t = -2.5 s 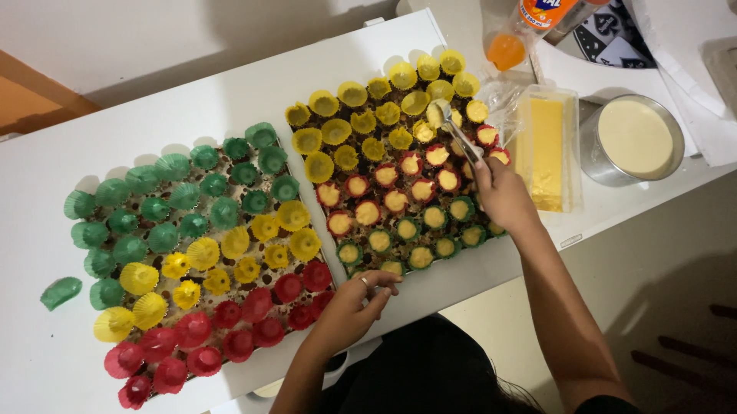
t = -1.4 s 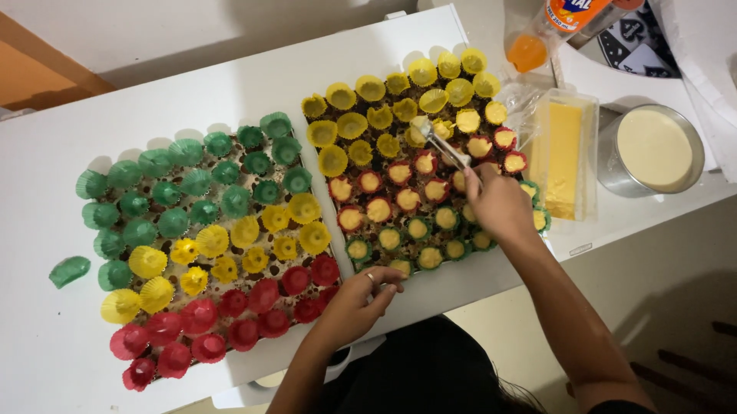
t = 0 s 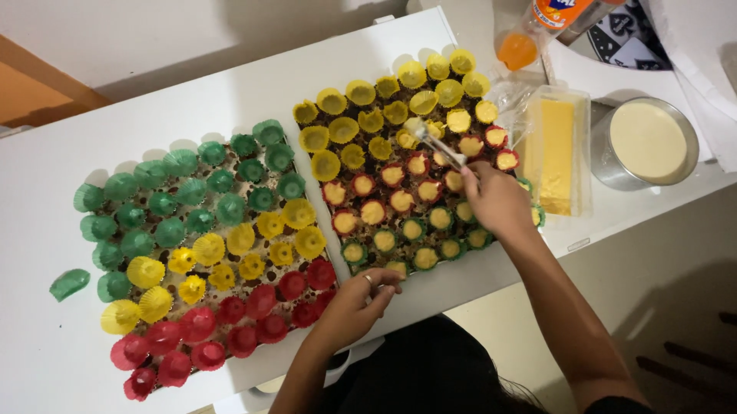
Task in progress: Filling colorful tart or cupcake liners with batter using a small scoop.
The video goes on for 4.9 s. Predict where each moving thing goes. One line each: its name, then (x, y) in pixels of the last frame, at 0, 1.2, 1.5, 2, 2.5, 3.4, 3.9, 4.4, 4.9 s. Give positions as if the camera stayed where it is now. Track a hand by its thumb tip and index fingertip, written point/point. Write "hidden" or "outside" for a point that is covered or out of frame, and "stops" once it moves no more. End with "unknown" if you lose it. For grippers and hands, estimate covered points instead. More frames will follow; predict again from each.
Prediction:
small metal scoop: (440, 146) (581, 199) (555, 204) (561, 214) (551, 225) (556, 224) (560, 223) (559, 220) (589, 201)
left hand: (391, 288)/(400, 279) (393, 280)/(404, 274) (400, 279)/(410, 273) (397, 278)/(407, 273) (414, 285)/(423, 280) (415, 296)/(427, 288) (419, 295)/(429, 287) (426, 305)/(434, 288) (412, 297)/(421, 288)
right hand: (462, 170)/(468, 171) (591, 211)/(591, 229) (561, 204)/(561, 220) (585, 226)/(564, 232) (572, 240)/(552, 247) (570, 240)/(552, 243) (573, 239)/(555, 243) (572, 240)/(553, 243) (609, 222)/(578, 226)

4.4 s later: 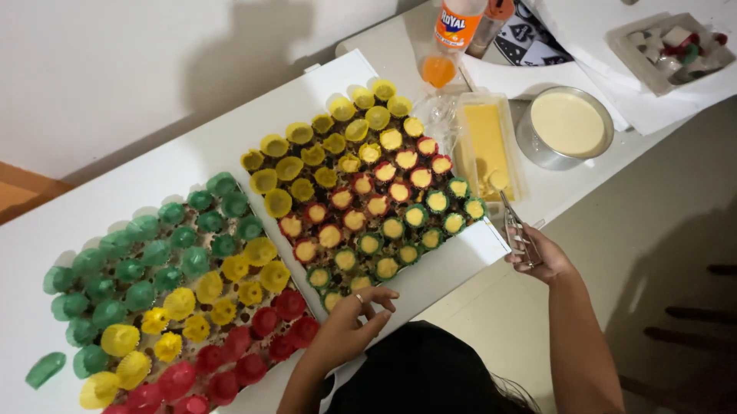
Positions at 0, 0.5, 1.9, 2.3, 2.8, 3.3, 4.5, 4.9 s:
small metal scoop: (509, 212) (524, 189) (378, 182) (378, 181) (380, 179) (382, 177) (386, 183) (354, 195)
left hand: (387, 316)/(393, 299) (373, 312)/(382, 302) (350, 327)/(358, 314) stops
right hand: (525, 227)/(510, 234) (545, 203)/(522, 213) (397, 198)/(405, 198) (397, 198)/(406, 204) (401, 194)/(404, 199) (404, 190)/(404, 204) (410, 191)/(400, 207) (379, 205)/(389, 216)

